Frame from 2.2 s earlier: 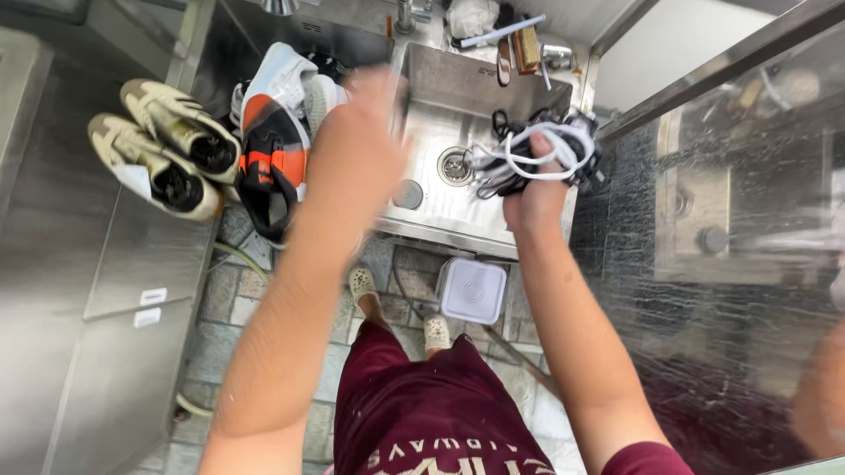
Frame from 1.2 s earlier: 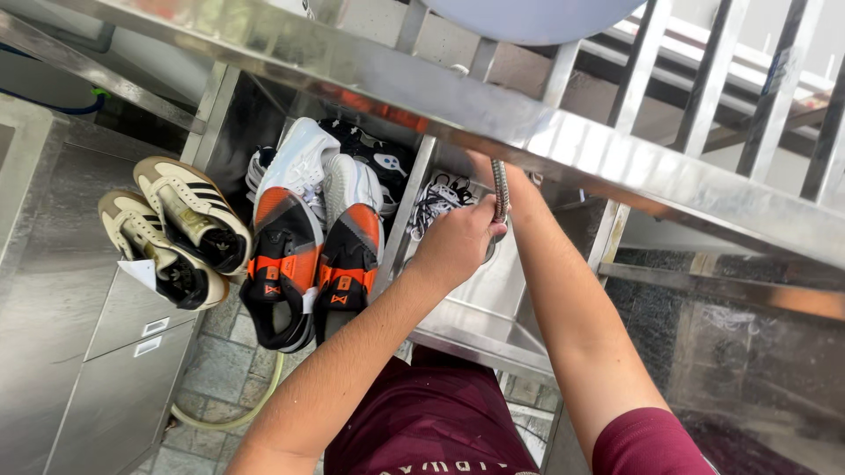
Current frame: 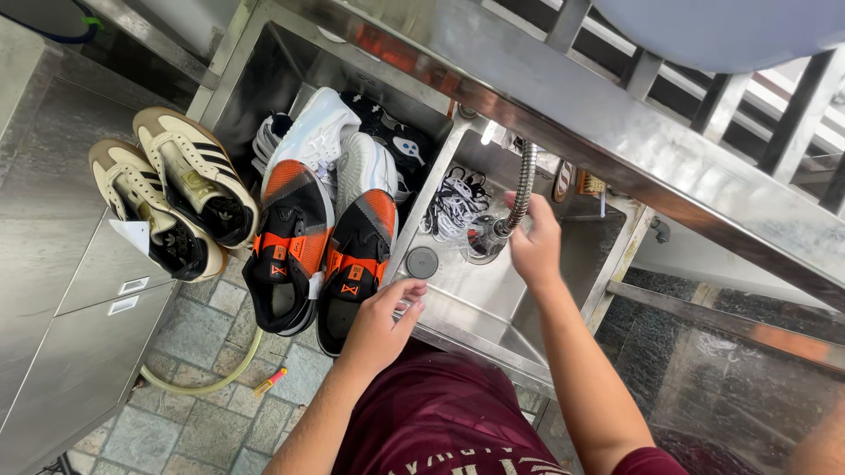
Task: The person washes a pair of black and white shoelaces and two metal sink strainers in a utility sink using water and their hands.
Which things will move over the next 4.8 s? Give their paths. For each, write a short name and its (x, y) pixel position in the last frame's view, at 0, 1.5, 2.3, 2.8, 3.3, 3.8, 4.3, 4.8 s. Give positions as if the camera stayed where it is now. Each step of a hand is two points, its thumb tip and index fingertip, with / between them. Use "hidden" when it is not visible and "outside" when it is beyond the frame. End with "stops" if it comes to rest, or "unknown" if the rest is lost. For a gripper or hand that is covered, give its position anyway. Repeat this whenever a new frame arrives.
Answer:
bundle of black and white shoelaces: (457, 206) (461, 213) (482, 213) (476, 216) (477, 232) (471, 220) (482, 233) (472, 231)
chrome flexible faucet sprayer: (491, 235) (493, 199) stops
left hand: (421, 305)/(421, 286) (404, 377)/(399, 350) (491, 211)/(480, 201) (482, 220)/(471, 201) (468, 196)/(476, 201) (461, 189)/(477, 195) (493, 199)/(478, 191) (476, 186)/(485, 177)
right hand: (504, 228)/(510, 197) (460, 197)/(475, 182) (504, 207)/(480, 197) (476, 203)/(469, 203) (493, 200)/(480, 204) (462, 224)/(473, 212) (501, 200)/(467, 202) (478, 197)/(475, 197)

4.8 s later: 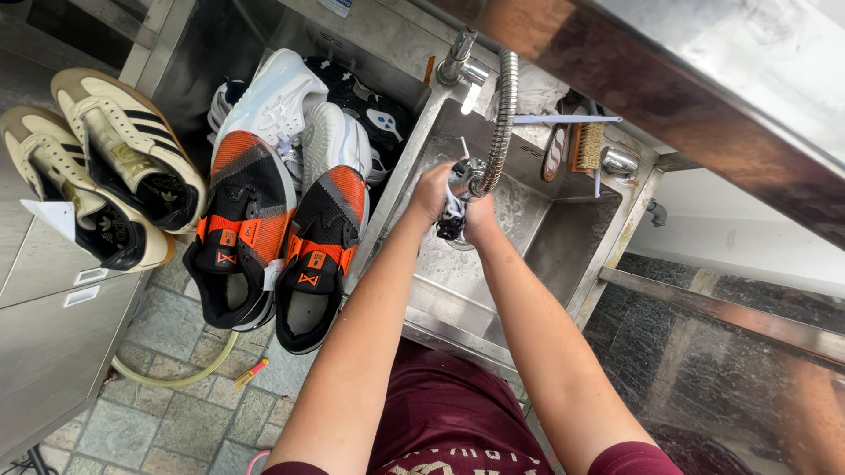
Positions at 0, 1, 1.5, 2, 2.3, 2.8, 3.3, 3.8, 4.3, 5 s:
bundle of black and white shoelaces: (453, 215) (467, 207) (464, 209) (466, 194) (456, 168) (465, 195) (468, 182) (467, 203) (472, 204) (469, 197)
left hand: (455, 164)/(465, 155) (469, 175)/(448, 163) (485, 178)/(469, 147) (467, 157)/(460, 152) (487, 172)/(468, 157) (496, 181)/(479, 154) (477, 136)/(473, 155) (467, 166)/(466, 155) (463, 163)/(461, 152) (469, 155)/(479, 155)
right hand: (459, 178)/(455, 178) (487, 166)/(453, 160) (483, 166)/(458, 171) (479, 172)/(451, 168) (485, 150)/(452, 155) (491, 148)/(465, 157) (483, 158)/(457, 151) (493, 158)/(456, 153) (485, 172)/(461, 171) (468, 168)/(473, 150)

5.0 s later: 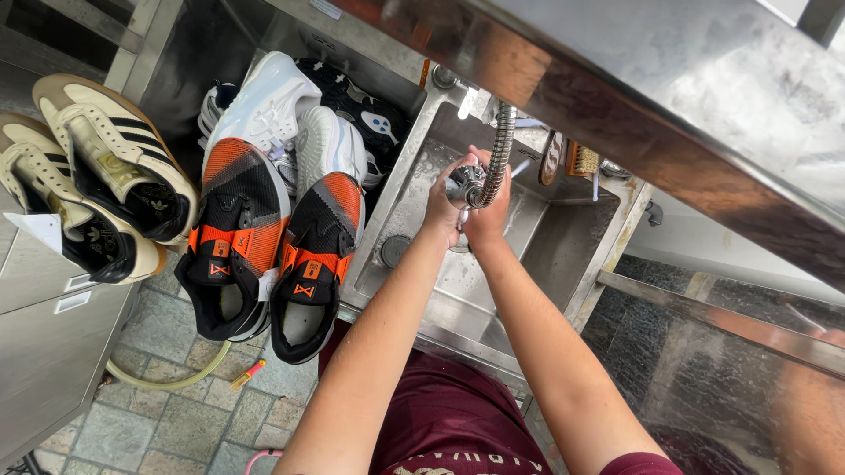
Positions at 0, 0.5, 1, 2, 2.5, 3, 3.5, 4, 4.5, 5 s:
bundle of black and white shoelaces: (467, 205) (458, 218) (459, 210) (564, 363) stops
chrome flexible faucet sprayer: (466, 186) (466, 186) (466, 186) (466, 186) (466, 186) (525, 179) (501, 182) (490, 247) (585, 255) (578, 260)
flat round dark-topped sink strainer: (395, 251) (395, 251) (395, 251) (412, 256) (447, 276) stops
left hand: (467, 162)/(477, 161) (452, 170)/(459, 169) (472, 201)/(450, 171) (411, 276)/(409, 237) (423, 219)/(411, 183) (534, 202)/(525, 182) (497, 195)/(518, 180) (499, 268)/(492, 242) (592, 263)/(593, 230) (509, 290)/(500, 284)
right hand: (466, 175)/(472, 157) (475, 187)/(449, 186) (463, 178)/(457, 176) (554, 348)/(570, 356) (559, 342)/(574, 349) stops

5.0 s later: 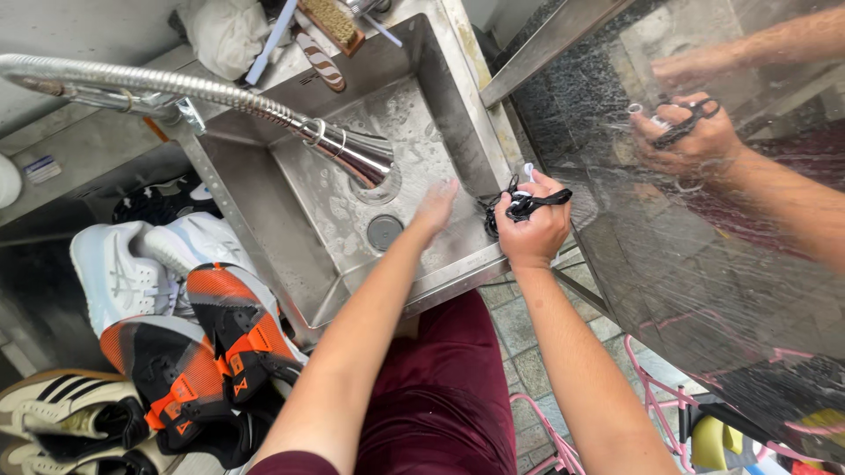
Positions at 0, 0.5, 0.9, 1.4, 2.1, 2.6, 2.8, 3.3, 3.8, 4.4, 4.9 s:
bundle of black and white shoelaces: (523, 205) (526, 202) (523, 204) (522, 203) (523, 203) (525, 211) (527, 212) (534, 254) outside outside (744, 286)
flat round dark-topped sink strainer: (384, 234) (384, 234) (390, 231) (405, 205) (453, 209) (473, 242) (476, 251) (481, 323) (442, 282) (431, 200) (417, 183)
left hand: (452, 183)/(448, 183) (398, 196)/(385, 173) (407, 235)/(372, 203) (416, 205)/(403, 185) (457, 176)/(460, 183) (495, 221)/(489, 199) (496, 225)/(496, 208) (523, 276)/(522, 264) (442, 216)/(445, 237) (395, 153)/(400, 166) (386, 155)/(388, 152)
right hand: (505, 196)/(520, 190) (506, 195)/(520, 188) (505, 196)/(521, 190) (505, 197)/(519, 191) (507, 197)/(522, 191) (514, 197)/(527, 195) (519, 200)/(530, 200) (540, 252)/(537, 238) outside/(788, 453) outside (755, 301)/(772, 266)

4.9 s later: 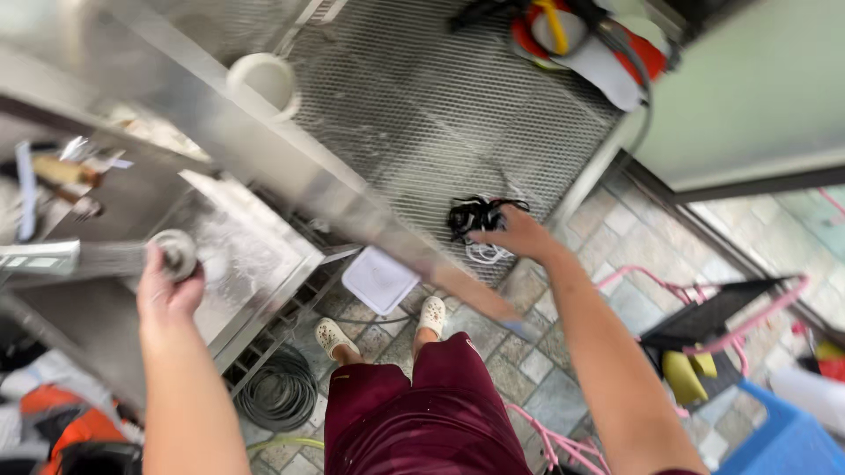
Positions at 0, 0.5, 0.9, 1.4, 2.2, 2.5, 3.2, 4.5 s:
chrome flexible faucet sprayer: (40, 259) (40, 259) (40, 259) (60, 237) (90, 205) (140, 193) (160, 194) hidden
flat round dark-topped sink strainer: (172, 255) (159, 267) (179, 297) (186, 301) (206, 318) (201, 321) (199, 321) hidden
left hand: (145, 244)/(161, 240) (160, 266)/(150, 245) (196, 296)/(198, 280) (204, 299)/(198, 293) (226, 324)/(218, 309) (220, 325)/(213, 311) (218, 326)/(213, 312) (218, 248)/(221, 241)
right hand: (482, 234)/(500, 199) (439, 252)/(464, 228) (8, 292)/outside (72, 233)/(65, 216) (67, 230)/(69, 193) (136, 187)/(135, 185) (142, 179)/(143, 175) (241, 251)/(238, 222)

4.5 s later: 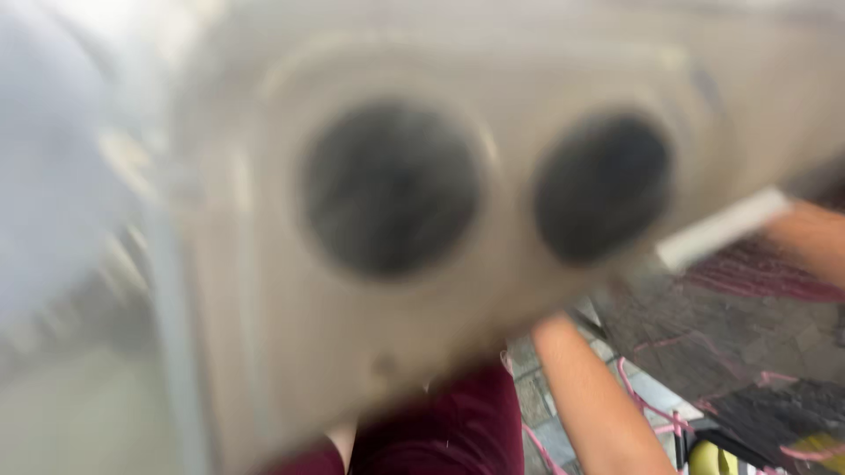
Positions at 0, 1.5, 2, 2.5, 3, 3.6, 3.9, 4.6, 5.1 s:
metal cup-shaped sink strainer basket: hidden (371, 210) (372, 218) (434, 221) (430, 206) (442, 191) (441, 186) (441, 178) (464, 168)
left hand: (388, 203)/(389, 194) (376, 219)/(363, 206) (378, 212)/(376, 209) (433, 221)/(428, 211) (407, 194)/(403, 187) (440, 183)/(434, 168) (434, 171)/(430, 164) (430, 161)/(426, 155) (444, 161)/(442, 161)
right hand: (505, 254)/(521, 224) (501, 240)/(510, 199) (476, 249)/(491, 210) (411, 239)/(432, 192) (408, 238)/(423, 178) (419, 215)/(436, 155) (418, 209)/(433, 156) (421, 205)/(430, 148) (469, 181)/(458, 136)

